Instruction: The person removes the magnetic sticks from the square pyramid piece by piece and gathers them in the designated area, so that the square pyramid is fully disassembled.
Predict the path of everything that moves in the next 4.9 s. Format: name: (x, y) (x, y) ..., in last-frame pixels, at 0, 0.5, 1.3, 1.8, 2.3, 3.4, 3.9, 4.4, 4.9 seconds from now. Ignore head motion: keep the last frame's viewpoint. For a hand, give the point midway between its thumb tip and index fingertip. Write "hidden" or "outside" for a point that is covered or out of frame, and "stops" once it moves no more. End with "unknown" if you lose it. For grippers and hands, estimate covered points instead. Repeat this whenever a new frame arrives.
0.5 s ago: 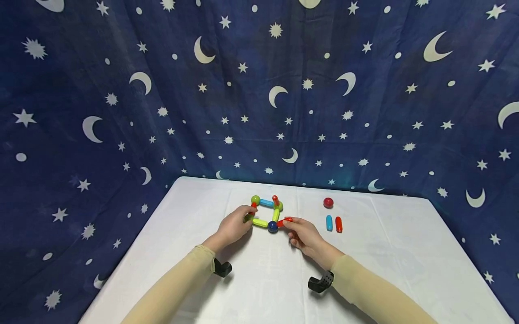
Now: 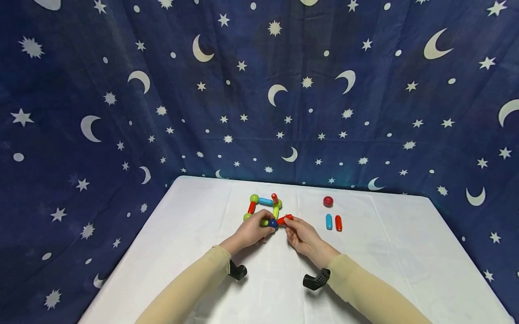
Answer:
red magnetic stick: (285, 220) (286, 218) (287, 219) (336, 208) (351, 225) stops
red magnetic stick: (275, 199) (275, 198) (275, 198) (275, 198) (275, 198) (275, 198) (278, 202) (284, 216) (300, 215)
red magnetic stick: (252, 208) (252, 208) (252, 208) (252, 208) (252, 208) (252, 208) (254, 210) (263, 216) (269, 205)
light blue magnetic stick: (266, 202) (266, 201) (266, 201) (266, 201) (266, 201) (266, 201) (269, 204) (278, 217) (285, 212)
green magnetic ball: (279, 204) (278, 204) (278, 204) (278, 204) (278, 204) (278, 204) (281, 209) (288, 227) (290, 223)
green magnetic ball: (247, 218) (247, 218) (247, 218) (247, 218) (247, 218) (247, 218) (248, 219) (252, 223) (258, 208)
green magnetic ball: (255, 199) (254, 199) (254, 199) (254, 199) (254, 199) (254, 199) (258, 201) (271, 209) (280, 203)
dark blue magnetic ball: (273, 223) (274, 222) (274, 223) (274, 224) (275, 224) (274, 224) (274, 228) (270, 242) (267, 229)
lime green magnetic stick: (276, 212) (276, 212) (276, 212) (276, 212) (276, 212) (276, 212) (278, 217) (280, 234) (279, 226)
lime green magnetic stick: (264, 222) (265, 222) (265, 222) (265, 223) (265, 223) (265, 222) (265, 227) (263, 237) (258, 225)
left hand: (276, 226) (277, 225) (277, 226) (277, 226) (277, 226) (277, 226) (276, 231) (273, 244) (270, 229)
right hand: (287, 219) (288, 218) (291, 218) (338, 207) (353, 223) (352, 223) (349, 206) (285, 219) (302, 215)

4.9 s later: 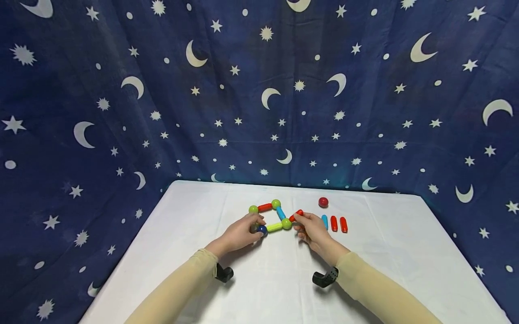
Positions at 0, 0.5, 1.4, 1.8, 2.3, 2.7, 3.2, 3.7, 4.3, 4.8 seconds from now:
red magnetic stick: (296, 216) (289, 220) (287, 218) (289, 216) (332, 203) (359, 222) (355, 226) stops
green magnetic ball: (286, 224) (277, 226) stops
dark blue magnetic ball: (263, 230) (249, 228) stops
lime green magnetic stick: (254, 228) (250, 218) stops
left hand: (266, 231) (281, 226) (280, 226) stops
right hand: (298, 216) (289, 222) (291, 218) (292, 217) (337, 201) (363, 220) (359, 225) (359, 224) (359, 224) (364, 212)

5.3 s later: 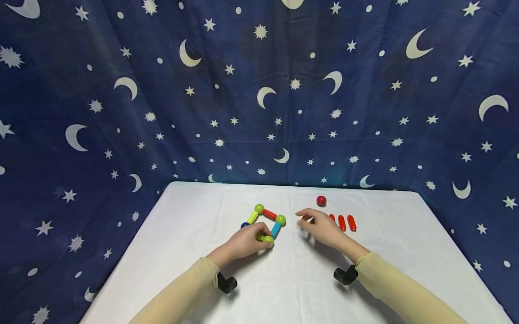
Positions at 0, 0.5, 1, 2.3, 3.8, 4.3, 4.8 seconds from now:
light blue magnetic stick: (276, 229) (261, 228) (262, 226) (262, 226) (256, 238) (252, 246) (250, 248)
green magnetic ball: (268, 240) (248, 228) hidden hidden hidden hidden (237, 244)
green magnetic ball: (259, 209) (271, 206) (271, 205) (271, 205) (269, 205) (265, 209) hidden
dark blue magnetic ball: (245, 226) (248, 206) (248, 206) (248, 206) (247, 213) (243, 218) hidden
lime green magnetic stick: (260, 237) (248, 213) hidden hidden hidden hidden hidden
lime green magnetic stick: (253, 217) (260, 206) (260, 205) (260, 206) (258, 209) (255, 214) hidden
left hand: (273, 242) (254, 232) (268, 228) (269, 228) (263, 241) (259, 251) (277, 220)
right hand: (300, 219) (278, 231) (275, 228) (275, 228) (285, 227) stops

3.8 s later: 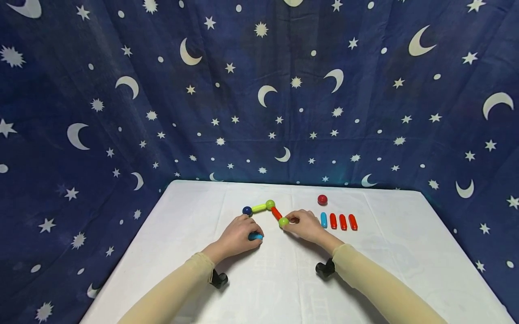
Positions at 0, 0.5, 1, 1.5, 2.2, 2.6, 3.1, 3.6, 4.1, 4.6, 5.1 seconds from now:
light blue magnetic stick: (256, 237) (252, 245) (250, 247) (247, 262) stops
green magnetic ball: hidden hidden (237, 242) (231, 259) (230, 264) stops
left hand: (263, 240) (260, 249) (277, 219) (274, 223) stops

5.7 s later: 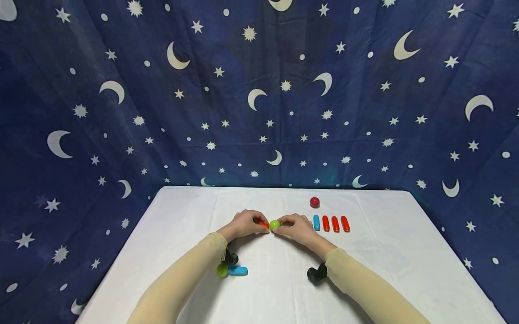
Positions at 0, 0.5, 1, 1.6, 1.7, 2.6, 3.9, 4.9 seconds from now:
green magnetic ball: (274, 226) (317, 193) (329, 200) stops
left hand: (270, 230) (259, 230) stops
right hand: (277, 227) (319, 195) (333, 201) (332, 204) (331, 205) (332, 204) (274, 234) (270, 236)

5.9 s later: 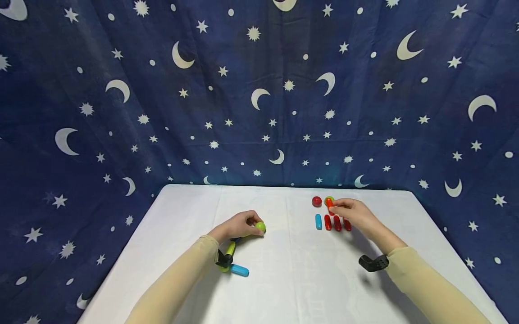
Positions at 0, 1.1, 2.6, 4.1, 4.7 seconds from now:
red magnetic stick: (331, 207) (359, 223) stops
green magnetic ball: (225, 267) (225, 267) (233, 253) stops
green magnetic ball: (260, 227) (261, 226) (279, 236) stops
lime green magnetic stick: (231, 249) (231, 249) (241, 244) stops
right hand: (332, 209) (363, 225) (280, 238) stops

